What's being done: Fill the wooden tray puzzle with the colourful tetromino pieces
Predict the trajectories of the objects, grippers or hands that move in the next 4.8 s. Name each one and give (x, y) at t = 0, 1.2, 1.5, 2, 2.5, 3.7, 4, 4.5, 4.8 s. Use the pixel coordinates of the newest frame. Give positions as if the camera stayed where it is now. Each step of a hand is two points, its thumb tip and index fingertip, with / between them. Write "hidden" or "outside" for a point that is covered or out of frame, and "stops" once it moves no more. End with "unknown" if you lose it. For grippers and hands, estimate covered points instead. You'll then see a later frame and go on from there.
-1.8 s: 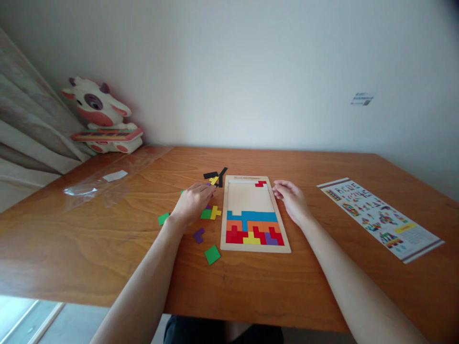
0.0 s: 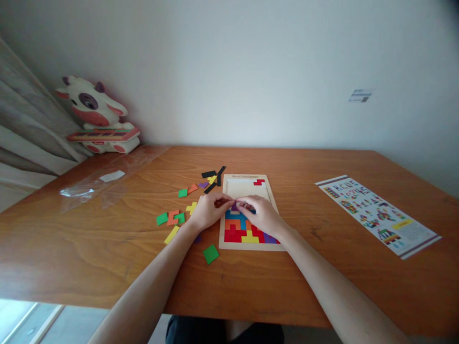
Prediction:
orange U-shaped puzzle piece: (173, 218) (173, 218) (173, 218) (174, 217) (196, 210) (240, 198) (236, 200) (230, 204) (231, 204)
left hand: (233, 202)/(234, 203) (231, 201)/(231, 201) (200, 193)/(201, 191) (180, 226)/(182, 213) (202, 213)/(199, 211) (238, 194)/(238, 186) (235, 196)/(235, 197) (230, 199)/(229, 201) (230, 199)/(229, 202)
right hand: (239, 207)/(233, 203) (238, 211)/(233, 209) (237, 211)/(232, 205) (240, 208)/(236, 201) (249, 195)/(246, 194) (243, 197)/(239, 189) (240, 197)/(236, 195) (235, 202)/(231, 201) (233, 203)/(234, 203)

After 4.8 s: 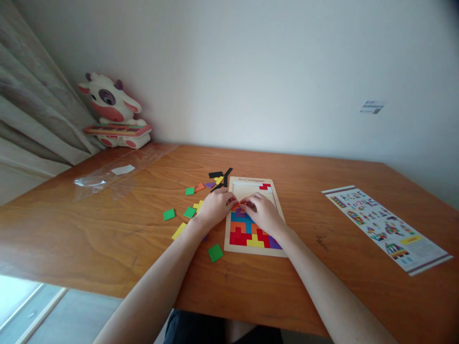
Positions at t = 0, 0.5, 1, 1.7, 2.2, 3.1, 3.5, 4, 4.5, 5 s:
left hand: (236, 201)/(235, 203) (238, 202)/(234, 205) (216, 185)/(212, 184) (231, 198)/(226, 199) (208, 191)/(206, 191) (219, 205)/(221, 196) (212, 196)/(214, 191) (218, 218)/(217, 205) (189, 199)/(195, 197) (207, 206)/(215, 204)
right hand: (240, 204)/(240, 205) (243, 204)/(242, 207) (258, 198)/(255, 200) (267, 196)/(266, 194) stops

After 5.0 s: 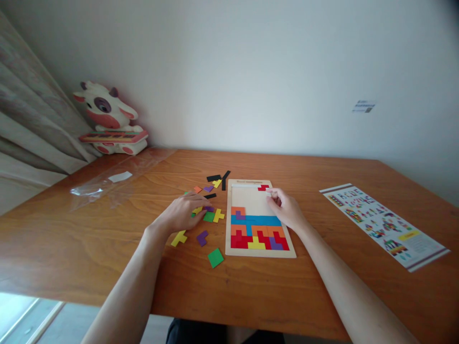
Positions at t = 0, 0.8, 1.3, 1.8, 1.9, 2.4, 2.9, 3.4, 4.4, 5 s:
yellow T-shaped puzzle piece: (218, 216) (218, 216) (220, 217) (219, 215) (218, 215) (215, 213) (225, 210) (241, 210) (252, 210) (252, 212)
left hand: (205, 210)/(213, 208) (196, 195)/(196, 189) (217, 225)/(224, 210) (218, 221)/(220, 206) (219, 221)/(219, 208) (222, 219)/(216, 211) (230, 210)/(229, 208) (240, 212)/(241, 210) (232, 203)/(231, 203) (235, 214)/(238, 213)
right hand: (268, 198)/(266, 193) (268, 198)/(266, 193) (268, 198)/(266, 193) (268, 197)/(266, 193) (268, 198)/(266, 193) (268, 198)/(266, 194) (269, 196)/(267, 191) (241, 217)/(244, 217) (262, 210)/(252, 210) (250, 237)/(244, 205)

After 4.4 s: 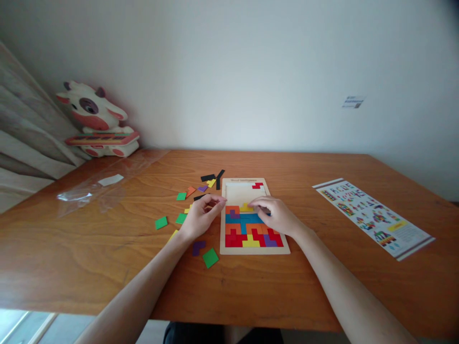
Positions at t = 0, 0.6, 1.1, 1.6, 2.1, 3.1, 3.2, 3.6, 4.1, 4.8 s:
yellow T-shaped puzzle piece: (246, 208) (246, 210) (256, 211) (265, 210) stops
orange L-shaped puzzle piece: (190, 191) (190, 191) (190, 191) (190, 191) (190, 191) (190, 192) (191, 192) (192, 201) (192, 202) hidden
left hand: (225, 202)/(225, 202) (229, 213)/(232, 212) (232, 225)/(239, 220) (232, 225)/(239, 219) (201, 198)/(206, 192) (189, 194)/(192, 189) (187, 193)/(191, 187) (200, 201)/(201, 195) (199, 203)/(198, 199) (192, 194)/(196, 191)
right hand: (256, 208)/(246, 208) (244, 235)/(237, 203) (255, 230)/(248, 196) (260, 224)/(255, 198) (276, 189)/(267, 187) (268, 192)/(265, 190) stops

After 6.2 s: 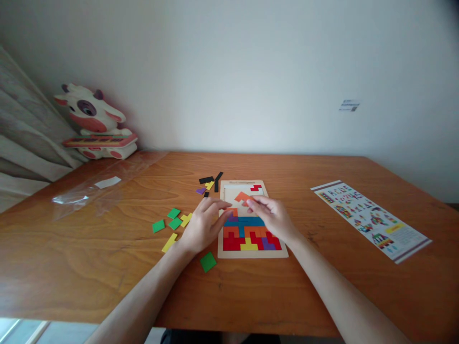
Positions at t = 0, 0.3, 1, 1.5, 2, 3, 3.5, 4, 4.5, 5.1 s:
orange L-shaped puzzle piece: (242, 198) (264, 195) (260, 204) (258, 207) (261, 209) stops
yellow T-shaped puzzle piece: (186, 220) (186, 220) (186, 220) (186, 220) (186, 220) (186, 220) (187, 223) (185, 224) (184, 225) (224, 205)
left hand: (229, 213)/(232, 207) (235, 227)/(240, 223) (236, 231)/(241, 226) (237, 231)/(241, 226) (206, 211)/(206, 207) (192, 215)/(195, 211) (192, 224)/(183, 218) (188, 228)/(181, 227) (183, 233)/(178, 223) (221, 211)/(217, 207)
right hand: (249, 201)/(243, 202) (268, 193)/(265, 191) (264, 203)/(259, 203) (257, 205)/(257, 206) (259, 202)/(256, 203) (259, 201)/(256, 201) (272, 190)/(263, 192) (271, 190)/(262, 190) (270, 190)/(262, 191) (262, 198)/(258, 194)

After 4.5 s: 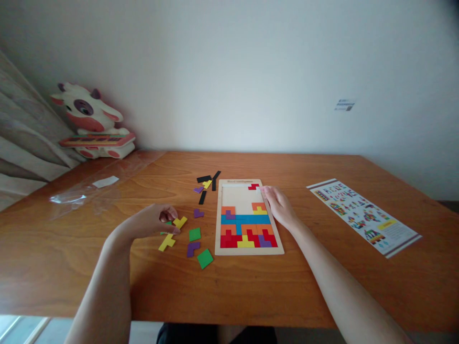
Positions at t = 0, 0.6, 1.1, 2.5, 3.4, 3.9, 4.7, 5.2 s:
yellow T-shaped puzzle piece: (180, 223) (219, 203) (249, 199) (241, 210) (241, 222) stops
wooden puzzle tray: (246, 215) (246, 215) (246, 215) (245, 217) (246, 227) stops
left hand: (180, 231)/(175, 221) (217, 209)/(214, 206) (233, 199)/(231, 197) (229, 204)/(230, 204) (229, 201)/(230, 201) (204, 190)/(199, 197) (171, 247)/(172, 233) (203, 199)/(201, 198)
right hand: (266, 189)/(259, 189) (257, 196)/(254, 192) (251, 200)/(246, 202) (241, 210)/(241, 209) (242, 207)/(238, 210) (253, 199)/(251, 198) (248, 203)/(246, 207) (258, 194)/(257, 195)

